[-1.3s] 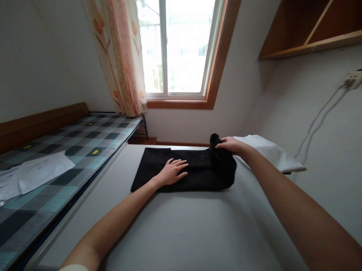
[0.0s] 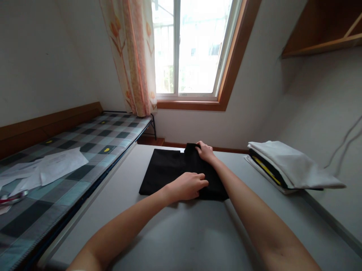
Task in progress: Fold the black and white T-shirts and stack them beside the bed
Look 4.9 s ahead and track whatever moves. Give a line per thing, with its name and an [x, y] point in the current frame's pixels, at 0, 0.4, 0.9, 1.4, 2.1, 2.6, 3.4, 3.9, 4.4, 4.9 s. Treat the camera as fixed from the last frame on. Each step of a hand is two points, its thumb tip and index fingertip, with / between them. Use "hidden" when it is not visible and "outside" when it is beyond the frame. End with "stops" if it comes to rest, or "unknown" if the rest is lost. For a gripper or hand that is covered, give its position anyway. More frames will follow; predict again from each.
black T-shirt: [182, 170] [182, 171] [183, 173] [183, 173] [185, 174] [184, 174] [184, 174] [184, 174] [187, 174] [219, 180]
left hand: [198, 191]/[204, 189] [195, 194]/[202, 191] [186, 182]/[176, 178] [181, 184]/[176, 182] [200, 178]/[198, 165] [200, 185]/[200, 168] [198, 179]/[201, 168] [171, 157]/[167, 151] [174, 160]/[171, 154] [188, 173]/[190, 165]
right hand: [197, 148]/[196, 146] [195, 154]/[195, 152] [181, 150]/[183, 151] [178, 153]/[180, 151] [192, 150]/[190, 149] [199, 167]/[199, 160] [210, 177]/[209, 167] [218, 170]/[219, 171] [213, 162]/[214, 161] [245, 169]/[246, 160]

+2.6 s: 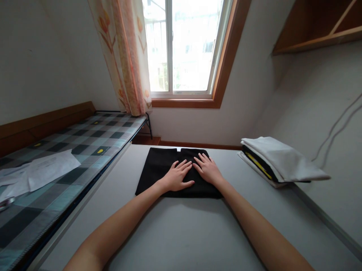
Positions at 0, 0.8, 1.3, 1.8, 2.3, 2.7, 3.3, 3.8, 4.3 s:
black T-shirt: [179, 172] [179, 172] [179, 172] [182, 172] [213, 177] [194, 175] stops
left hand: [194, 183]/[194, 166] [193, 178]/[196, 166] [166, 156]/[162, 150] [169, 159]/[166, 153] [183, 171]/[185, 164] [181, 152]/[185, 155] [181, 162]/[180, 153] [178, 161]/[175, 155] [176, 162]/[175, 154]
right hand: [194, 165]/[194, 158] [204, 174]/[203, 164] [212, 167]/[214, 169] [207, 160]/[208, 158] [238, 165]/[239, 156] [203, 153]/[198, 142] [199, 174]/[196, 163] [201, 171]/[199, 162] [213, 188]/[201, 174]

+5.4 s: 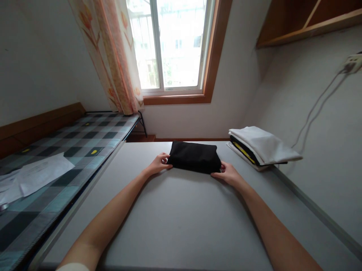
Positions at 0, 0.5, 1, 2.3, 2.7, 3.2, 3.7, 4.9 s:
left hand: [174, 166]/[173, 162] [173, 164]/[169, 162] [172, 165]/[170, 163] [188, 149]/[192, 149] [191, 154]/[190, 146] [197, 166]/[193, 151] [203, 171]/[207, 167] [208, 184]/[205, 185]
right hand: [211, 173]/[215, 169] [211, 173]/[216, 170] [212, 172]/[215, 168] [206, 145]/[204, 145] [199, 154]/[203, 148] [211, 153]/[217, 150] [216, 151]/[218, 164] unknown

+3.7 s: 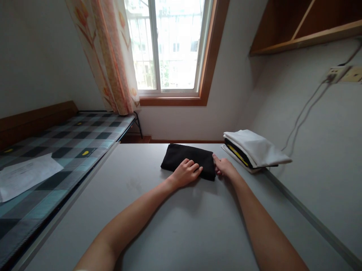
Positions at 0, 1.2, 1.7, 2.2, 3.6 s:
black T-shirt: [189, 160] hidden [256, 141] hidden [257, 143]
left hand: [198, 173]/[202, 169] [203, 187]/[200, 187] [202, 187]/[200, 187] [200, 180]/[201, 176] unknown

